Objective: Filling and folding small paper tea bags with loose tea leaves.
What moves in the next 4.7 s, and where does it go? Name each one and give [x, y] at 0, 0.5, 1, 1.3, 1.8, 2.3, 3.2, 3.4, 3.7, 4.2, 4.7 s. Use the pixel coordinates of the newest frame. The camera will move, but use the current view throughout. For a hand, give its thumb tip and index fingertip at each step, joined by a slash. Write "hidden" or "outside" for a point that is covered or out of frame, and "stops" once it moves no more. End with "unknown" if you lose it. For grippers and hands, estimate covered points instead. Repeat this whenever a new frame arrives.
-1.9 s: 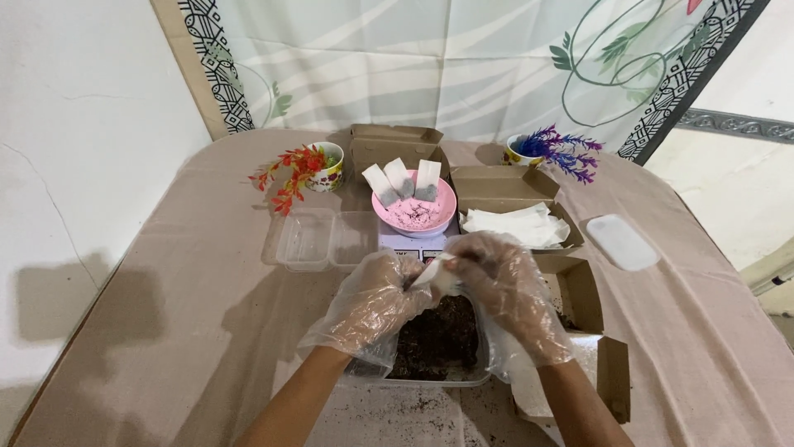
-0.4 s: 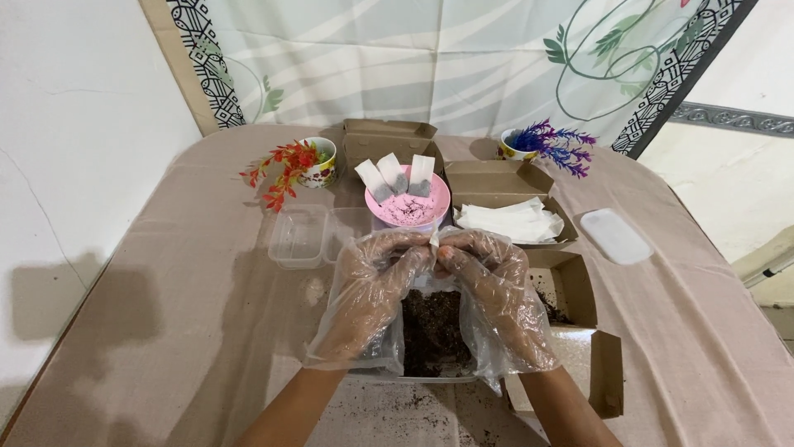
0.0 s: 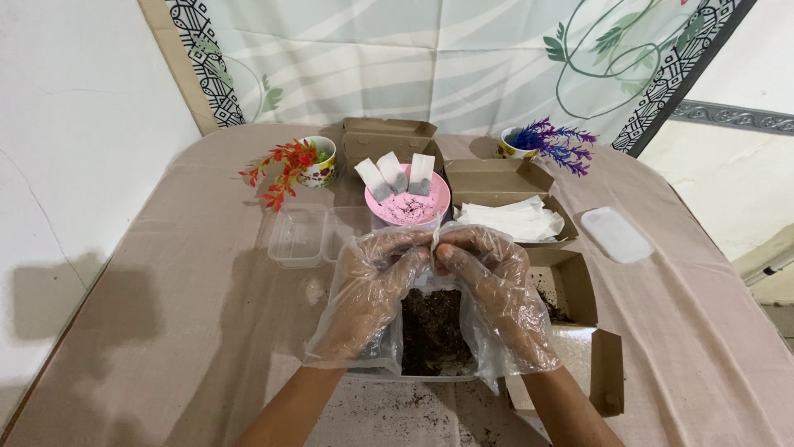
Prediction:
white paper tea bag: [435, 243] [439, 241] [438, 242] [437, 243] [438, 244] [441, 241] hidden hidden hidden [445, 274] [434, 261]
left hand: [428, 255]/[433, 235] [457, 254]/[450, 244] [427, 251]/[431, 241] [437, 238]/[438, 238] [425, 254]/[432, 243] [362, 233]/[437, 251] [422, 265]/[427, 257] [436, 264]/[423, 264] [427, 271]/[419, 253] [395, 250]/[420, 231] [427, 258]/[409, 284]
right hand: [440, 249]/[434, 246] [440, 251]/[434, 250] [443, 246]/[438, 249] [434, 256]/[442, 240] [446, 247]/[440, 241] [442, 248]/[441, 247] [435, 254]/[415, 233] [436, 263]/[416, 243] [426, 273]/[413, 255] [452, 247]/[443, 254] [444, 253]/[445, 242]

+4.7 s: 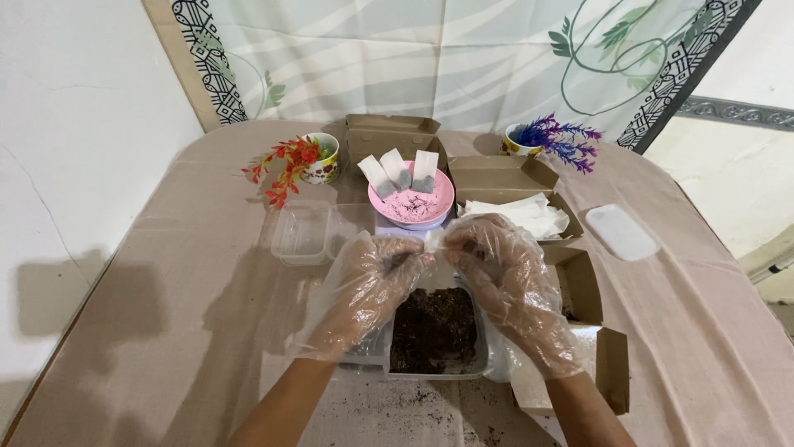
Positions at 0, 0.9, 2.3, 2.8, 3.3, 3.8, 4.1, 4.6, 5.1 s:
white paper tea bag: [437, 258] [436, 248] [451, 246] [445, 250] [416, 233] [416, 234] [420, 242] [422, 246] [431, 255]
left hand: [430, 256]/[411, 282] [432, 256]/[431, 259] [440, 250]/[442, 253] [425, 256]/[436, 260] [403, 236]/[409, 239] [396, 243]/[399, 233] [399, 247]/[403, 245] [400, 249]/[402, 248] [410, 256]/[408, 259]
right hand: [447, 251]/[448, 239] [439, 261]/[445, 257] [443, 269]/[438, 260] [447, 268]/[450, 264] [464, 292]/[454, 296] [447, 315]/[443, 313] [434, 309]/[429, 320] [431, 306]/[410, 299] [461, 261]/[450, 266]

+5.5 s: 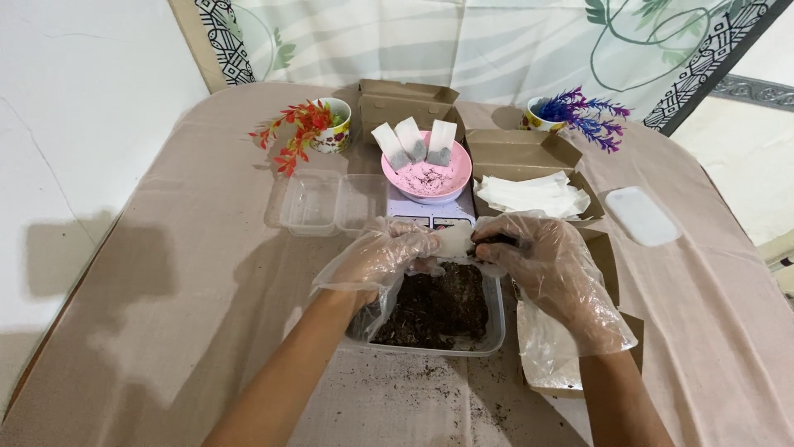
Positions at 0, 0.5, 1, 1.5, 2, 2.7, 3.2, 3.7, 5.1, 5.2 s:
white paper tea bag: [453, 241] [447, 254] [450, 258] [448, 258] [431, 232] [428, 237] [439, 249] [440, 249] [437, 237] [433, 233]
left hand: [447, 242]/[440, 247] [447, 255]/[443, 257] [441, 259]/[439, 253] [441, 255]/[442, 259] [396, 235]/[421, 229] [417, 242]/[413, 246] [432, 247]/[422, 264] [431, 244]/[424, 254] [420, 252]/[424, 241] [407, 250]/[415, 237]
right hand: [470, 244]/[460, 238] [476, 257]/[461, 248] [478, 257]/[464, 246] [471, 253]/[463, 246] [459, 299]/[447, 295] [451, 285]/[438, 279] [462, 254]/[454, 245] [474, 260]/[461, 251] [453, 260]/[450, 264] [443, 266]/[437, 271]

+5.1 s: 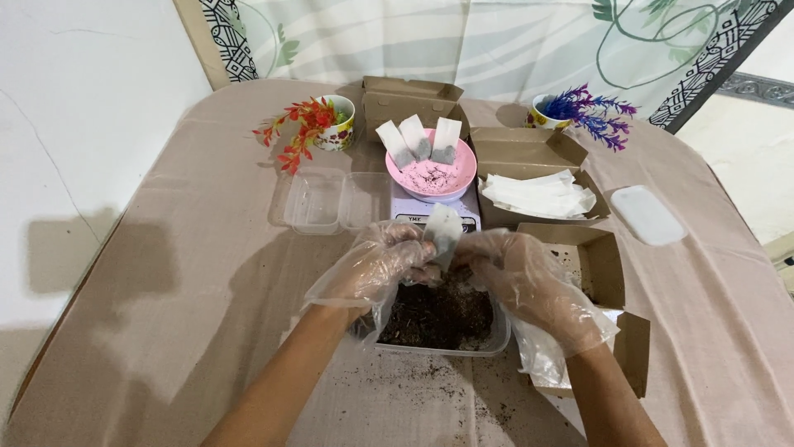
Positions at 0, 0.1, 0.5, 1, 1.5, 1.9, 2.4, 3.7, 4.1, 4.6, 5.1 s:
white paper tea bag: [442, 236] [438, 232] [455, 248] [457, 240] [461, 230] [456, 268] [455, 281] [454, 238] stops
left hand: [424, 251]/[428, 240] [412, 248]/[420, 235] [438, 257]/[433, 259] [434, 263]/[434, 260] [438, 244]/[437, 247] [415, 224]/[414, 222] [420, 228]/[416, 226] [435, 252]/[429, 237] [436, 255]/[436, 248] [442, 245]/[431, 249] [441, 250]/[439, 244]
right hand: [458, 259]/[455, 263] [448, 265]/[442, 270] [437, 261]/[452, 245] [445, 253]/[460, 261] [443, 262]/[450, 231] [469, 265]/[468, 273] [459, 278]/[461, 278] [455, 250]/[455, 252] [446, 253]/[447, 239] [448, 241]/[457, 218] [460, 229]/[469, 216]

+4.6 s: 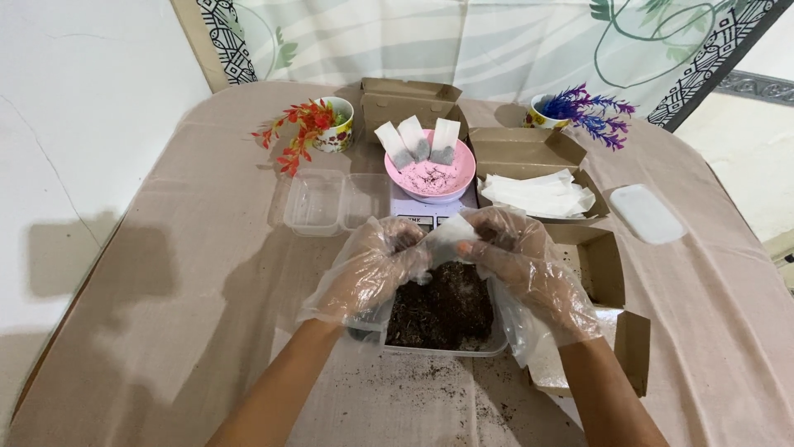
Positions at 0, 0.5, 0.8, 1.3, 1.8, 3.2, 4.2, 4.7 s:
white paper tea bag: [448, 240] [454, 237] [465, 254] [448, 263] [417, 220] [448, 211] [459, 156] [459, 156]
left hand: [440, 246]/[430, 251] [440, 252]/[438, 245] [417, 219]/[416, 220] [458, 230]/[449, 233] [427, 221]/[423, 225] [436, 250]/[431, 255] [413, 226]/[420, 235] [413, 212]/[423, 242]
right hand: [447, 242]/[456, 220] [458, 230]/[468, 217] [458, 239]/[454, 234] [435, 238]/[451, 249] [460, 268]/[449, 271] [460, 193]/[461, 197] [476, 164]/[473, 166] [499, 206]/[507, 192]

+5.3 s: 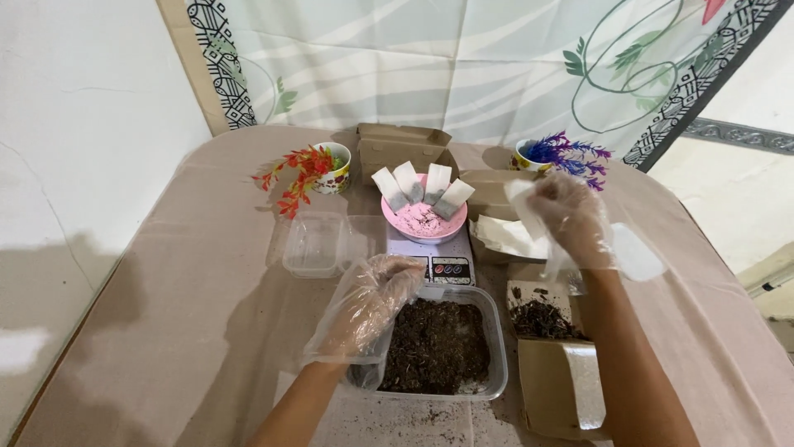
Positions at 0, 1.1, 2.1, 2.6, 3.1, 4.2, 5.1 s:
empty white paper tea bag: [526, 207] [448, 301] [440, 296] [442, 279] [422, 276] [424, 271] [428, 272]
left hand: [432, 273]/[428, 266] [456, 297]/[432, 320] [454, 284]/[444, 278] [391, 266]/[407, 270] [427, 273]/[420, 262] [417, 255]/[422, 253] [369, 258]/[428, 258]
right hand: [525, 204]/[529, 201] [474, 247]/[476, 240] [445, 288]/[444, 272] [462, 280]/[466, 264] [437, 277]/[442, 258] [436, 286]/[436, 277] [438, 275]/[440, 272]

